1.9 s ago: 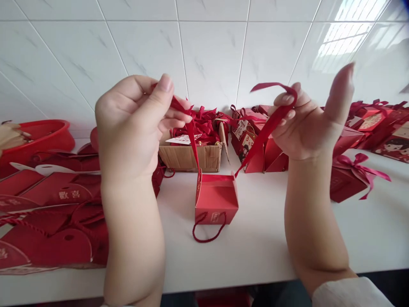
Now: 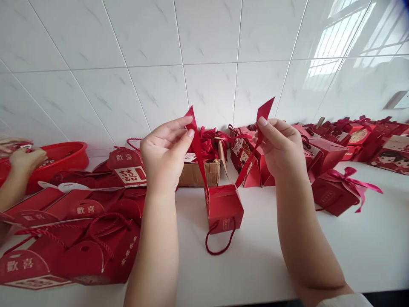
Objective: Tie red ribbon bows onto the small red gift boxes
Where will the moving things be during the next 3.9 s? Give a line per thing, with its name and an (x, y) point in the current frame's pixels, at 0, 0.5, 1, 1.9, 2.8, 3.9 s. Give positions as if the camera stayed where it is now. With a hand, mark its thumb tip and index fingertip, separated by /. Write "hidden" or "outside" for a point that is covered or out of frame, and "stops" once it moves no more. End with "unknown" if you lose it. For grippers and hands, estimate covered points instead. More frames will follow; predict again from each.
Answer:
red satin ribbon: (251, 158) (247, 157) (247, 152) (250, 150) (225, 139) (225, 147)
left hand: (196, 133)/(191, 118) (191, 130)/(186, 118) (197, 135)/(191, 116) (199, 136)/(192, 115) (219, 143)/(207, 118) (227, 149)/(225, 145)
right hand: (260, 120)/(261, 130) (256, 121)/(258, 131) (256, 122)/(256, 129) (261, 119)/(259, 132) (227, 142)/(229, 146) (231, 136)/(226, 147)

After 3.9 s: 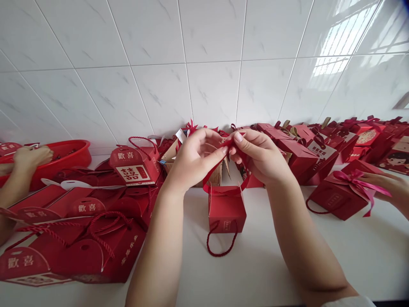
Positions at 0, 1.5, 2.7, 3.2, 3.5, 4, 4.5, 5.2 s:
small red gift box with cord handle: (226, 211) (226, 211) (227, 215) (232, 238) (232, 238) (232, 238) (232, 238) (231, 224)
red satin ribbon: (229, 145) (223, 163) (225, 198) (231, 210) (231, 190) (229, 174) (228, 197) (228, 193)
left hand: (231, 148)/(228, 143) (201, 171)/(200, 162) (163, 222)/(162, 215) (199, 149)/(205, 132) (225, 144)/(226, 127) (222, 135)/(210, 116) (202, 133)/(191, 118) (225, 200)/(228, 199)
right hand: (236, 134)/(230, 145) (262, 158)/(257, 162) (299, 211)/(296, 217) (271, 127)/(264, 135) (238, 120)/(232, 130) (239, 117)/(235, 129) (250, 113)/(249, 126) (234, 201)/(228, 201)

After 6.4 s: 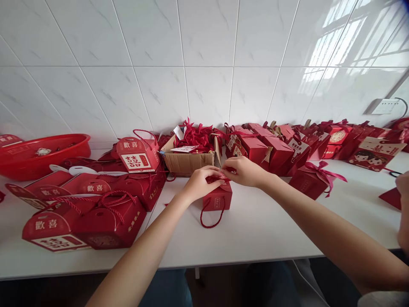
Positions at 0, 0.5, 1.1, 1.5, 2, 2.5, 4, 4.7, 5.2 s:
red satin ribbon: (222, 173) (224, 176) (226, 181) (216, 180) (215, 180) (215, 179) (221, 168) (225, 178) (225, 180)
left hand: (223, 181)/(225, 179) (223, 184)/(224, 177) (220, 182)/(218, 174) (204, 178)/(200, 187) (194, 175)/(191, 181) (176, 168)/(166, 177) (212, 168)/(213, 160) (225, 185)/(225, 178) (223, 182)/(222, 175)
right hand: (225, 172)/(227, 176) (234, 163)/(236, 167) (239, 179)/(241, 185) (237, 181)/(243, 189) (236, 181)/(243, 188) (241, 177)/(243, 184) (239, 131)/(234, 123) (255, 156)/(255, 150) (262, 164)/(261, 157)

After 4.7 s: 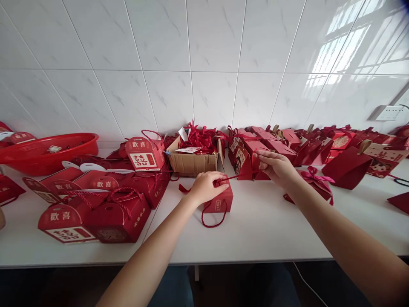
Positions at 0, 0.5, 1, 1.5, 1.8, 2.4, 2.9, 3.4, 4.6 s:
red satin ribbon: (229, 178) (228, 180) (221, 184) (207, 186) (206, 187) (203, 190) (213, 187) (214, 188) (215, 168)
left hand: (228, 185)/(228, 179) (226, 182)/(225, 175) (206, 175)/(196, 187) (213, 181)/(212, 187) (207, 186)/(209, 190) (202, 191)/(204, 193) (199, 188)/(201, 190) (197, 189)/(196, 196) (203, 128)/(217, 127)
right hand: (258, 158)/(258, 153) (265, 166)/(263, 159) (265, 163)/(263, 158) (214, 199)/(210, 174) (206, 196)/(205, 182) (205, 198)/(206, 180) (224, 186)/(231, 193) (234, 185)/(245, 191) (229, 128)/(227, 136)

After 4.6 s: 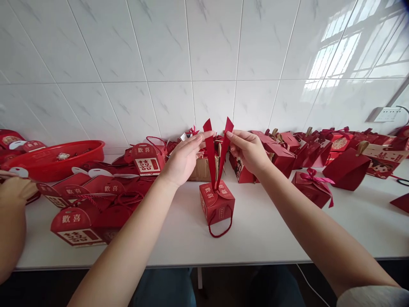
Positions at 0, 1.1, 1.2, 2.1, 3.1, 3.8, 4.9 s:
small red gift box with cord handle: (217, 202) (222, 198) (223, 197) (224, 196) (222, 199) (222, 199) (224, 203)
red satin ribbon: (216, 171) (229, 194) (231, 194) (229, 180) (227, 189) (225, 184) (235, 196)
left hand: (203, 134)/(217, 132) (223, 190)/(220, 184) (223, 191)/(221, 184) (236, 176)/(228, 179) (211, 190)/(211, 188) (207, 179)/(217, 177) (229, 188)/(235, 188)
right hand: (228, 134)/(226, 140) (237, 198)/(245, 203) (239, 202)/(247, 204) (234, 185)/(227, 176) (229, 189)/(226, 191) (226, 185)/(224, 188) (229, 188)/(233, 194)

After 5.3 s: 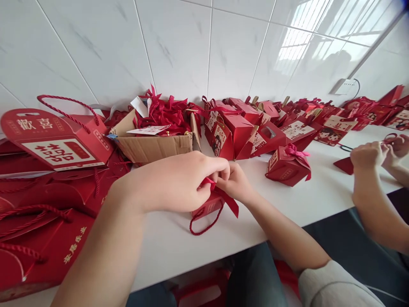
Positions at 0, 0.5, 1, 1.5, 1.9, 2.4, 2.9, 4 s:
small red gift box with cord handle: (208, 203) (200, 201) (197, 202) (197, 203) (198, 206) stops
red satin ribbon: (219, 189) (206, 181) (204, 181) (203, 179) (204, 179) (202, 178) (201, 182) (198, 183)
left hand: (212, 187)/(220, 189) (214, 159)/(219, 161) (218, 165)/(216, 160) (203, 162)/(185, 174) (200, 172)/(202, 181) (194, 175)/(195, 177) (197, 182)/(200, 180) (192, 183)/(200, 176)
right hand: (209, 179)/(214, 186) (206, 184)/(200, 186) (208, 179)/(205, 193) (203, 182)/(204, 190) (203, 182)/(210, 193) (205, 177)/(213, 172) (203, 180)/(202, 180) (202, 184)/(199, 187)

